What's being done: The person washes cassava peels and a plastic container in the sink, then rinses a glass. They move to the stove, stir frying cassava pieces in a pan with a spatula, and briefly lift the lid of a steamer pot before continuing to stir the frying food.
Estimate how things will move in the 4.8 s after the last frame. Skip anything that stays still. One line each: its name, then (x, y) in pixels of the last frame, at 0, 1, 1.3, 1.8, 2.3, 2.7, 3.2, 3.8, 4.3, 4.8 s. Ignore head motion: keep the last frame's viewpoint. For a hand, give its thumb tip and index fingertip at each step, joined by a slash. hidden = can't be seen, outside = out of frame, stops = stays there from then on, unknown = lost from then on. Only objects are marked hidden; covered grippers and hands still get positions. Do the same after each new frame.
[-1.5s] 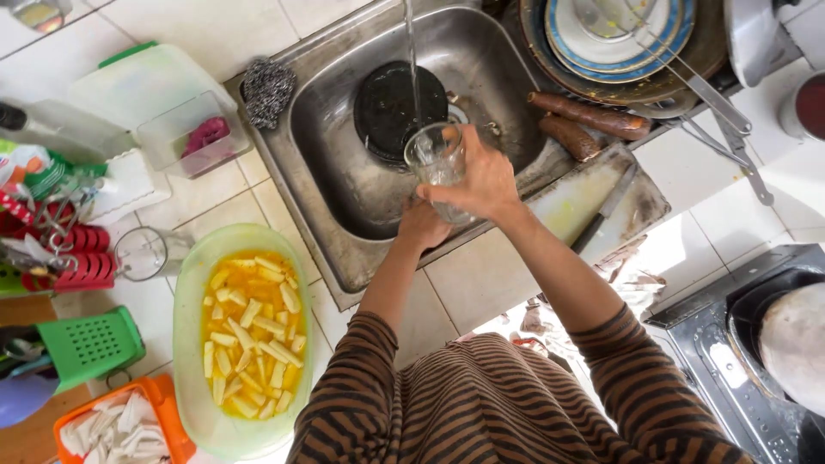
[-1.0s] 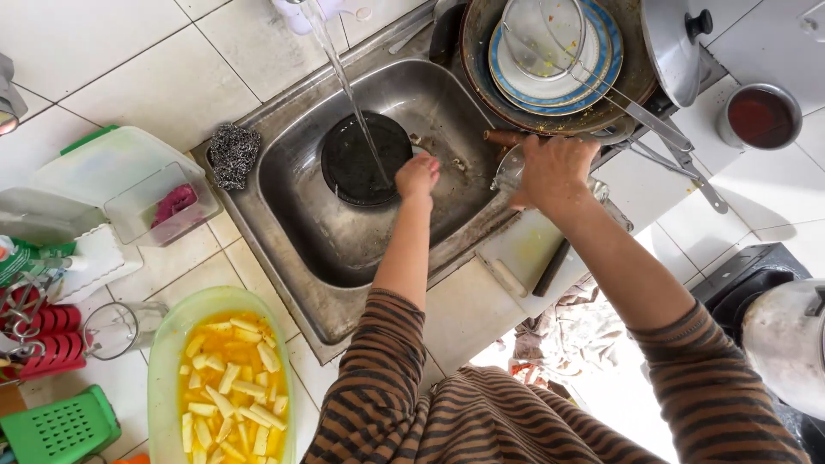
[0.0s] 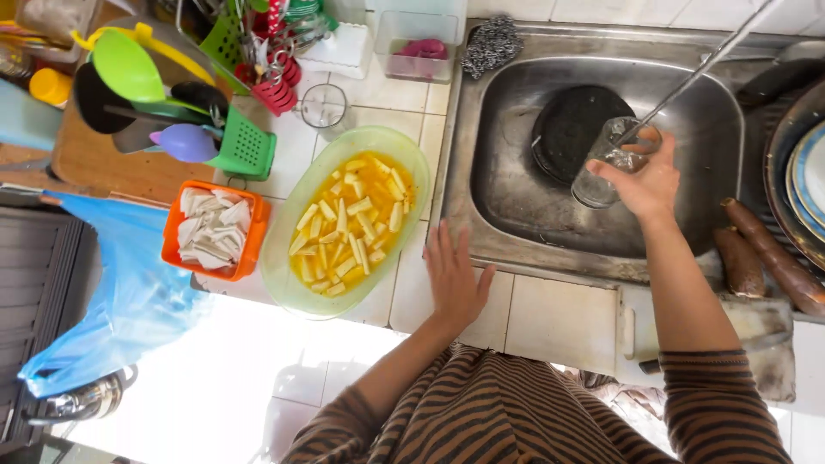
clear ribbed glass mug: (610, 162) (618, 166) (584, 173) (582, 155) (599, 136) (590, 127) stops
clear drinking glass: (327, 110) (327, 110) (327, 110) (327, 110) (327, 110) (328, 58) (582, 138) (632, 134) (470, 105) (609, 157)
left hand: (493, 262)/(465, 227) (475, 122)/(453, 96) (519, 138)/(523, 128) (523, 126)/(527, 135) (387, 74)/(362, 47) (339, 72)/(341, 76) (569, 144)/(575, 143) (412, 41)/(397, 57) (454, 97)/(460, 98) (534, 122)/(536, 162)
right hand: (592, 165)/(643, 138) (594, 173)/(647, 132) (556, 172)/(594, 133) (564, 139)/(610, 116) (568, 143)/(619, 120) (618, 137)/(608, 127) (553, 169)/(619, 109) (590, 144)/(666, 106) (463, 139)/(488, 79) (583, 175)/(646, 134)

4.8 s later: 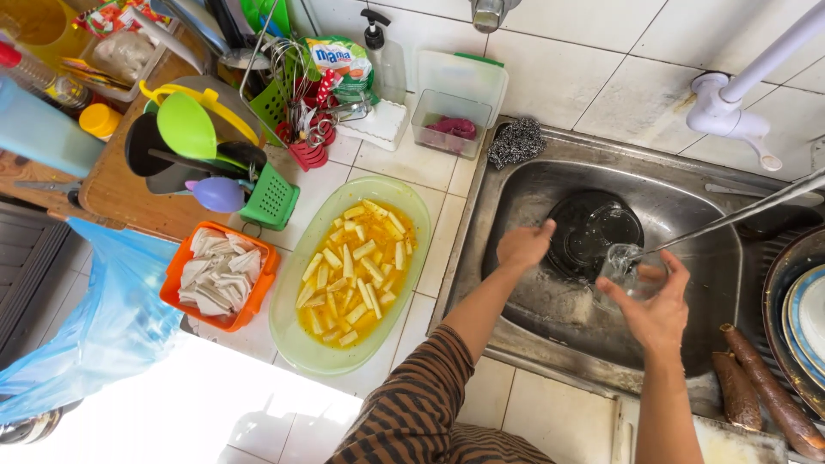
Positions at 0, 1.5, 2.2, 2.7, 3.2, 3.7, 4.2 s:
clear drinking glass: (624, 271) (545, 295) (545, 295) (545, 295) (545, 295) (545, 295) (538, 276)
green oval bowl of cassava pieces: (351, 275) (364, 264) (322, 276) (342, 254) (339, 235) stops
left hand: (551, 219)/(548, 255) (287, 337)/(288, 306) (263, 344)/(262, 315) (294, 327)/(294, 309) (310, 338)/(334, 355) (512, 325)/(514, 312) (533, 301)/(531, 294)
right hand: (598, 284)/(659, 254) (363, 281)/(361, 254) (448, 237)/(468, 209) (639, 214)/(631, 224) (625, 226)/(609, 247) (636, 210)/(626, 205) (585, 245)/(590, 241)

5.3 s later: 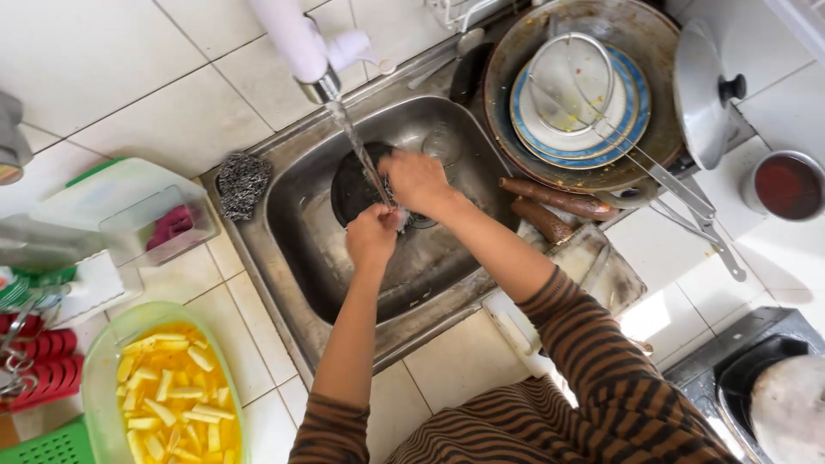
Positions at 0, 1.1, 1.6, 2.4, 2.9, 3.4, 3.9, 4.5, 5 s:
stained white cutting board: (574, 284) (574, 284) (483, 338) (377, 231) (394, 179) (369, 245) (408, 345) (468, 360) (464, 384)
black-handled kitchen knife: (562, 337) (562, 337) (539, 342) outside outside outside (408, 219) (460, 334) (474, 349)
left hand: (393, 213)/(391, 220) (505, 348)/(509, 333) (422, 346)/(396, 326) (285, 244)/(287, 240) (349, 158)/(331, 158) (295, 233)/(289, 239) (327, 372)/(326, 365) (401, 387)/(385, 373) outside
right hand: (387, 177)/(386, 171) (523, 320)/(551, 307) (543, 381)/(546, 367) (390, 50)/(383, 44) (430, 68)/(427, 62) (401, 16)/(405, 4) (443, 243)/(446, 222) (500, 340)/(485, 323) outside

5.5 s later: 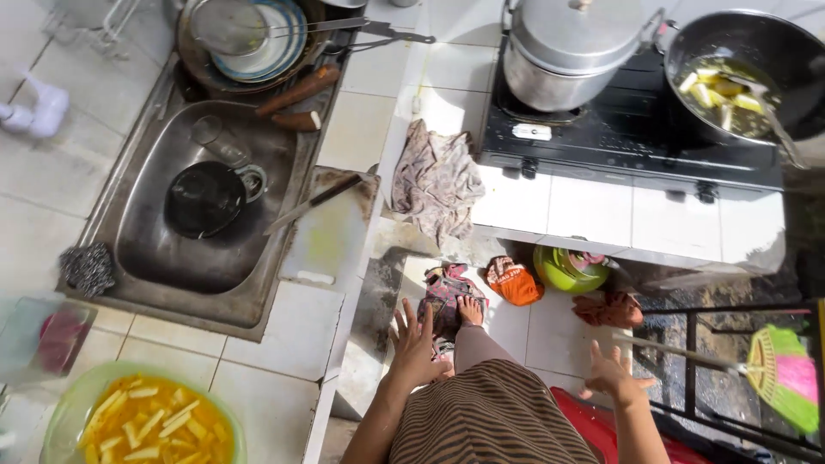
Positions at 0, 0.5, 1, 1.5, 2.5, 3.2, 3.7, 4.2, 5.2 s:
metal spatula: (771, 119) (771, 119) (758, 103) outside (771, 110) (762, 113) (776, 84) outside (771, 116)
left hand: (447, 367)/(429, 307) (480, 340)/(468, 307) (498, 329)/(483, 313) (487, 339)/(473, 335) (485, 307)/(479, 311) (649, 241)/(638, 221) (630, 247)/(623, 230) (625, 255)/(617, 239) (543, 283)/(531, 268)
right hand: (584, 400)/(588, 343) (682, 251)/(726, 230) (764, 141)/(761, 147) outside (804, 152)/(792, 168) (780, 140)/(786, 147) (791, 118)/(788, 109) outside (665, 143)/(687, 122)

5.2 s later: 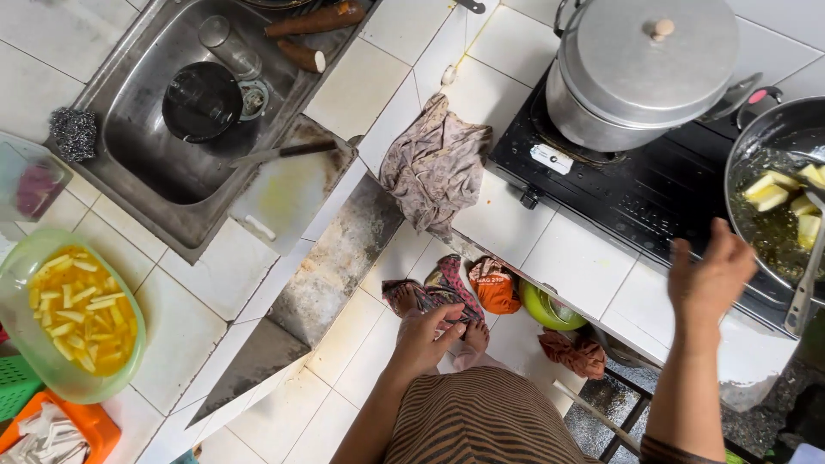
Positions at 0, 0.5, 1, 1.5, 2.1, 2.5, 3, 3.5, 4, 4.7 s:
beige patterned rag: (433, 164) (436, 159) (383, 180) (591, 291) (450, 184) (333, 259) (326, 280) (274, 374) outside outside
left hand: (462, 327)/(463, 304) (344, 278)/(348, 266) (334, 260)/(343, 253) (360, 243)/(368, 236) (353, 242)/(361, 238) (356, 257)/(323, 217) (319, 301)/(313, 294) (309, 401)/(256, 423) outside (242, 446)/(227, 432)
right hand: (679, 235)/(715, 225) (408, 179)/(454, 148) (375, 195)/(378, 168) (565, 307)/(596, 280) (423, 195)/(418, 167) (354, 246)/(330, 224) (369, 293)/(331, 252) (306, 388)/(283, 370) (259, 415)/(241, 390) (337, 347)/(326, 324)

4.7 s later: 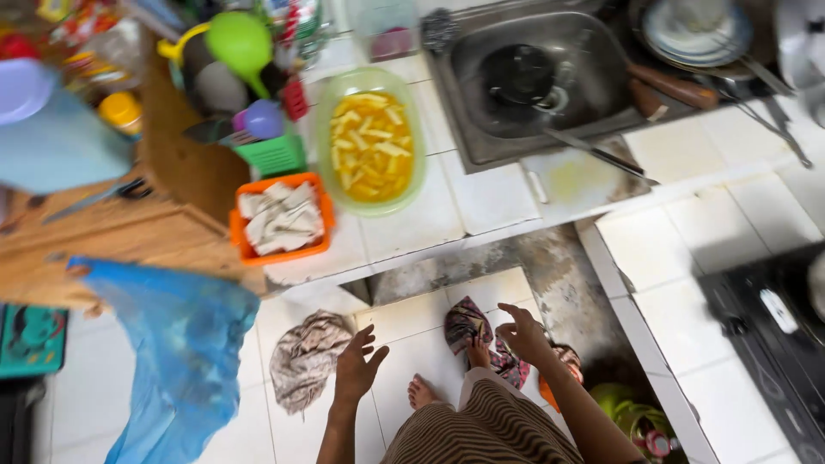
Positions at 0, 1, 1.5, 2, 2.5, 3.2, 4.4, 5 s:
aluminium steamer lid with wooden knob: outside outside outside outside outside outside (571, 44) (598, 44)
left hand: (386, 348)/(371, 328) (625, 215)/(622, 172) (741, 244)/(733, 209) (755, 229)/(746, 209) outside outside (561, 36)/(557, 28) (590, 43)/(587, 33)
right hand: (500, 330)/(499, 305) (707, 264)/(710, 256) outside outside outside outside outside outside

